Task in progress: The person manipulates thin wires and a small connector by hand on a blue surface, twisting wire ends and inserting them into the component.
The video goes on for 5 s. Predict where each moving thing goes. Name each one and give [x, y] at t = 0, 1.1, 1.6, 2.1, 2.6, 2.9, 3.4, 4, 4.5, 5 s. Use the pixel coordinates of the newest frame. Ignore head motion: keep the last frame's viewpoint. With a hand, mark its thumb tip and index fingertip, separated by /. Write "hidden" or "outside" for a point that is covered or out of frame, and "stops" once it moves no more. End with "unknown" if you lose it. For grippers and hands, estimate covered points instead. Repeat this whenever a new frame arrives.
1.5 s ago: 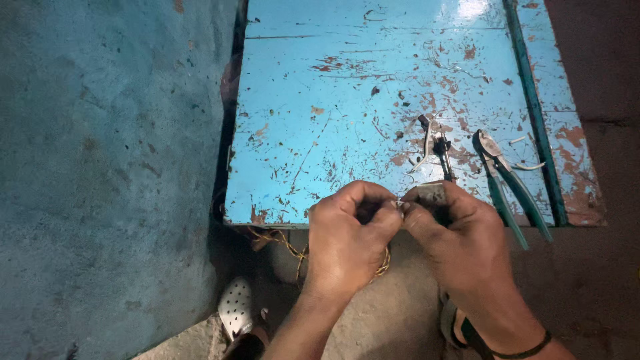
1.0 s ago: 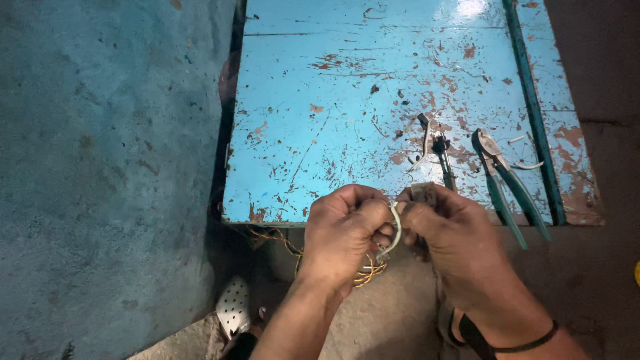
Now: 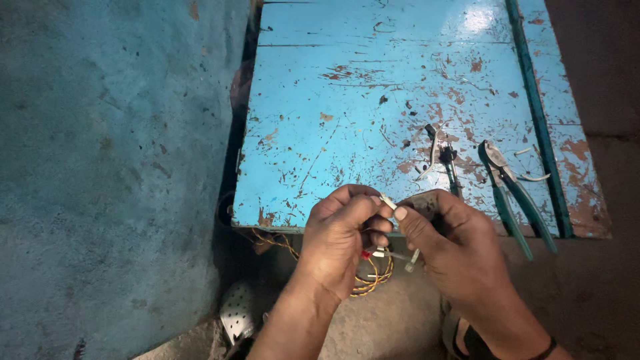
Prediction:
short white wire: [398, 214] [399, 221] [401, 216] [398, 220] [392, 210] [394, 201] [390, 202] [379, 192] [398, 204] [406, 204]
flat metal blade: [424, 206] [428, 210] [429, 207] [430, 204] [421, 199] [427, 202] [420, 209] [428, 207] [448, 202] [447, 200]
left hand: [374, 198]/[378, 199] [376, 211]/[383, 216] [384, 218]/[392, 211] [383, 220]/[388, 219] [379, 206]/[383, 215] [386, 208]/[390, 199] [388, 206]/[386, 196] [374, 197]/[380, 190] [391, 210]/[389, 207] [398, 212]/[399, 212]
right hand: [403, 213]/[398, 217] [415, 216]/[408, 228] [415, 214]/[404, 214] [412, 220]/[409, 214] [398, 213]/[400, 211] [404, 210]/[406, 205] [398, 214]/[405, 210] [408, 212]/[405, 199] [410, 209]/[406, 206] [417, 209]/[412, 203]

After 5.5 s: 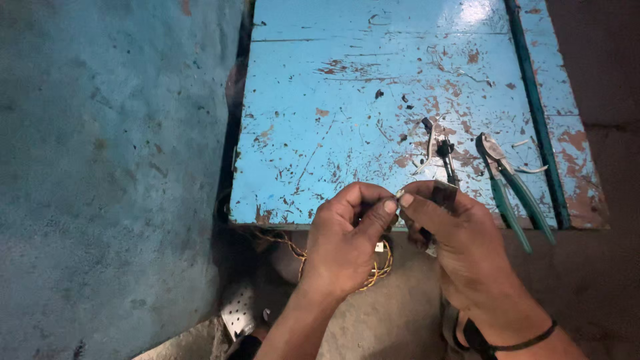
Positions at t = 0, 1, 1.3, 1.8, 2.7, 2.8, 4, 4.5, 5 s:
short white wire: [399, 197] [404, 201] [403, 201] [367, 179] [344, 203] [340, 202] [350, 173] [366, 173] [390, 181]
flat metal blade: [443, 198] [445, 196] [448, 194] [446, 190] [382, 242] [385, 241] [417, 214] [431, 218] [449, 209]
left hand: [393, 206]/[393, 207] [395, 211]/[400, 213] [398, 215]/[406, 223] [370, 187]/[386, 196] [322, 176]/[341, 176] [322, 171]/[338, 170] [350, 181]/[366, 190] [368, 183]/[382, 192] [385, 192]/[396, 206]
right hand: [409, 203]/[409, 200] [414, 209]/[407, 203] [420, 205]/[415, 199] [426, 198]/[415, 202] [358, 259]/[363, 239] [357, 257]/[365, 243] [390, 218]/[388, 222] [402, 222]/[397, 221] [420, 207]/[414, 218]

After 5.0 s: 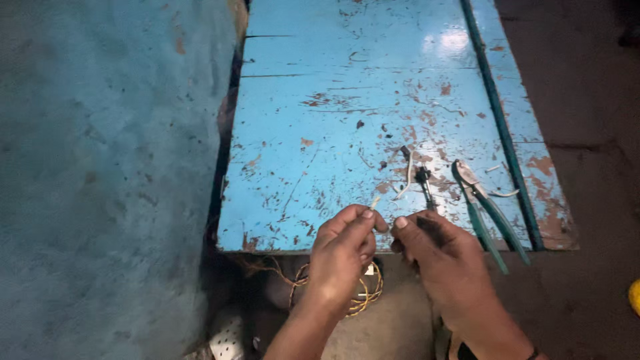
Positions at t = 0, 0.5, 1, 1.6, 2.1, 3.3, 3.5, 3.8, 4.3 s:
short white wire: [373, 205] [343, 199] [312, 195] [263, 209] [271, 205] [292, 207] [308, 206] [315, 208] [318, 205]
flat metal blade: [430, 229] [423, 224] [430, 215] [386, 215] hidden [393, 218] [392, 220] [386, 217] [394, 228]
left hand: [369, 215]/[380, 229] [342, 204]/[355, 218] [310, 207]/[323, 217] [262, 218]/[278, 226] [270, 212]/[287, 224] [289, 221]/[302, 235] [304, 217]/[316, 231] [310, 218]/[323, 235] [313, 215]/[326, 230]
right hand: [403, 228]/[398, 239] [396, 228]/[387, 229] [407, 212]/[400, 228] [366, 213]/[359, 230] [337, 261]/[336, 275] [369, 231]/[359, 229] [373, 233]/[362, 227] [373, 228]/[355, 225] [358, 238]/[367, 245]

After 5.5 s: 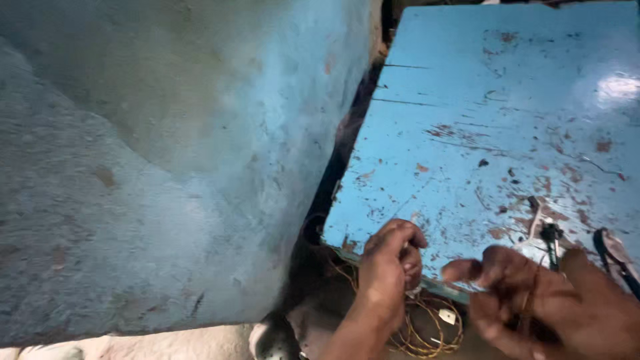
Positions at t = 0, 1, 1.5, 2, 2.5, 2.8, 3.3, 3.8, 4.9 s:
short white wire: hidden [456, 245] [455, 247] [451, 247] [453, 244] [442, 234] [433, 227] [421, 229] [414, 244]
flat metal blade: hidden [506, 249] [493, 244] [492, 246] [495, 244] [525, 231] [544, 253] [509, 253] [479, 250]
left hand: [408, 229]/[414, 245] [453, 253]/[461, 268] [453, 254]/[448, 256] [442, 250]/[447, 261] [449, 253]/[446, 254] [437, 242]/[438, 250] [431, 238]/[430, 240] [416, 242]/[416, 241] [402, 246]/[403, 245]
right hand: [499, 276]/[468, 283] [474, 252]/[470, 247] [470, 252]/[463, 248] [463, 252]/[456, 251] [466, 246]/[463, 245] [499, 239]/[504, 219] [515, 255]/[575, 200] [477, 249]/[476, 246] [474, 263]/[469, 255]

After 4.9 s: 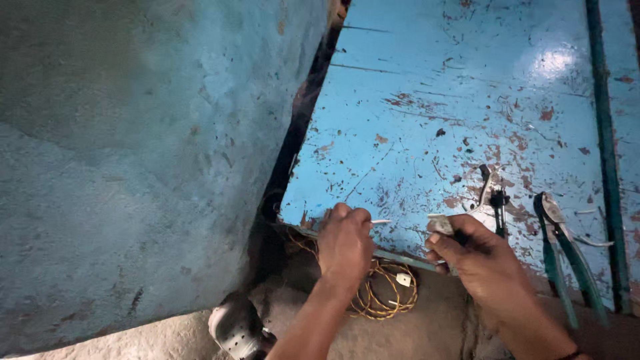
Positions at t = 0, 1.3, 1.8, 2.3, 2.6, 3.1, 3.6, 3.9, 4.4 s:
flat metal blade: [441, 226] [404, 232] [401, 232] hidden hidden hidden hidden hidden hidden
left hand: [367, 225]/[367, 224] [382, 231]/[379, 228] [381, 230]/[381, 228] [380, 230]/[379, 227] [379, 227]/[378, 224] [383, 225]/[381, 221] [380, 225]/[381, 221] stops
right hand: [436, 239]/[432, 231] [415, 240]/[412, 225] [413, 240]/[407, 226] [414, 244]/[402, 224] [414, 239]/[408, 229] [417, 243]/[410, 223] [408, 241]/[405, 224] stops

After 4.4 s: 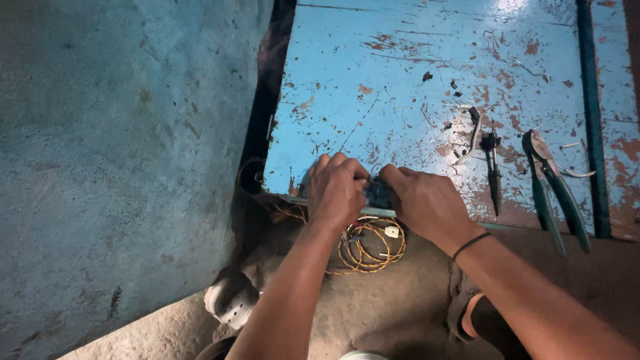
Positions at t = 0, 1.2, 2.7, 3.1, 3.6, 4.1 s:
short white wire: hidden hidden [419, 185] [413, 188] [396, 191] [383, 189]
flat metal blade: hidden hidden [483, 172] [472, 172] [449, 187] [431, 172]
left hand: [363, 184]/[365, 179] [367, 181]/[366, 176] [417, 197]/[427, 203] [409, 202]/[419, 210] [399, 202]/[398, 198] [378, 201]/[377, 200]
right hand: [397, 195]/[390, 180] [389, 221]/[397, 182] [439, 179]/[430, 175] [432, 180]/[420, 189] [410, 189]/[407, 183] [399, 188]/[391, 182]

